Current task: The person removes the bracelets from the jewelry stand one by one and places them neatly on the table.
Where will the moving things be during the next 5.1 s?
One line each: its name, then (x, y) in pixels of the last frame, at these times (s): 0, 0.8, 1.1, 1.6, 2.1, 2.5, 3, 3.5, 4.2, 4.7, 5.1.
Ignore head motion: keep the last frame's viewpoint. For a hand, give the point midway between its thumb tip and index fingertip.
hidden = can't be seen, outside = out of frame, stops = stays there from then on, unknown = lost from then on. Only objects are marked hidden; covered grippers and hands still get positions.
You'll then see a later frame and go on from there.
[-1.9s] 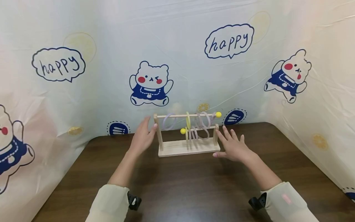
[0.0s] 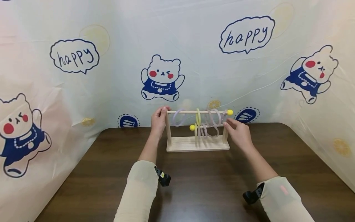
dusky mauve bangle: (222, 117) (222, 117) (222, 116) (222, 116) (224, 116) (226, 115) (228, 113) (229, 112) (232, 112) (236, 111) (236, 105)
right hand: (221, 121) (216, 117) (216, 116) (215, 114) (217, 117) (218, 116) (219, 115) (221, 114) (223, 113) (228, 114) (228, 110)

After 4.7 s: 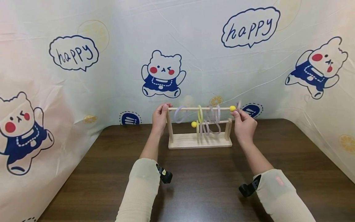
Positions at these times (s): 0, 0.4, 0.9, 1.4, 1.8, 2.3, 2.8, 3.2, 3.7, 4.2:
dusky mauve bangle: (239, 108) (239, 102) (229, 102) (221, 105) (215, 109) (206, 119) (199, 127) (197, 132) (193, 138) (191, 141)
right hand: (230, 110) (230, 107) (222, 109) (216, 110) (213, 112) (206, 119) (201, 125) (199, 131) (194, 136) (192, 140)

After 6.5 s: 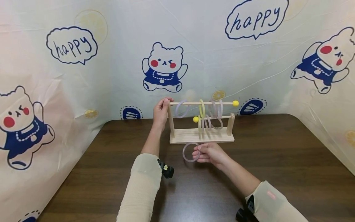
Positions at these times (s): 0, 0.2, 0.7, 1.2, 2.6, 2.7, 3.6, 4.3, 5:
dusky mauve bangle: (191, 152) (191, 154) (191, 157) (191, 159) (189, 163) stops
right hand: (191, 150) (190, 152) (190, 154) (190, 156) (194, 160) (194, 160) (193, 158) (195, 153) (199, 146)

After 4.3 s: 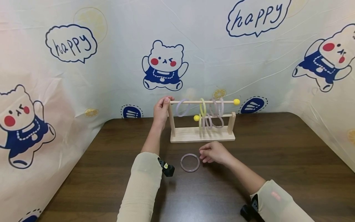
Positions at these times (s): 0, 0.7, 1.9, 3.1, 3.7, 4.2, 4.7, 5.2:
right hand: (195, 152) (200, 145) (210, 126) (218, 109) stops

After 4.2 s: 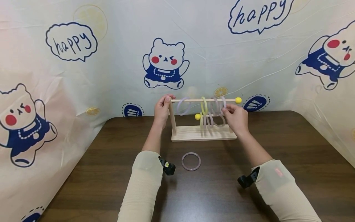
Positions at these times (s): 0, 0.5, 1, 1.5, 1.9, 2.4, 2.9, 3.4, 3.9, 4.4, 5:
pale lilac bangle: (224, 106) (224, 106) (224, 105) (225, 105) (227, 104) (230, 102) (232, 101) (236, 100) (239, 100) (241, 99) (244, 95)
right hand: (219, 107) (219, 107) (219, 107) (220, 106) (220, 105) (223, 104) (225, 103) (228, 103) (230, 103) (231, 103) (234, 98)

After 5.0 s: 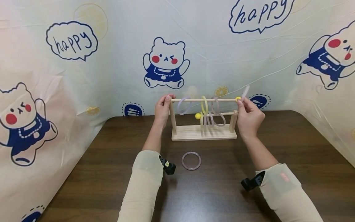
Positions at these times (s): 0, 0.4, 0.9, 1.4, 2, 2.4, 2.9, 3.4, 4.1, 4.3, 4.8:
pale lilac bangle: (244, 94) (236, 96) (229, 98) (222, 104) (214, 117) (211, 125) (209, 133) (208, 144) (211, 153) (211, 153) (212, 156)
right hand: (234, 98) (229, 99) (225, 101) (220, 106) (216, 117) (213, 124) (211, 130) (209, 140) (210, 147) (210, 148) (210, 151)

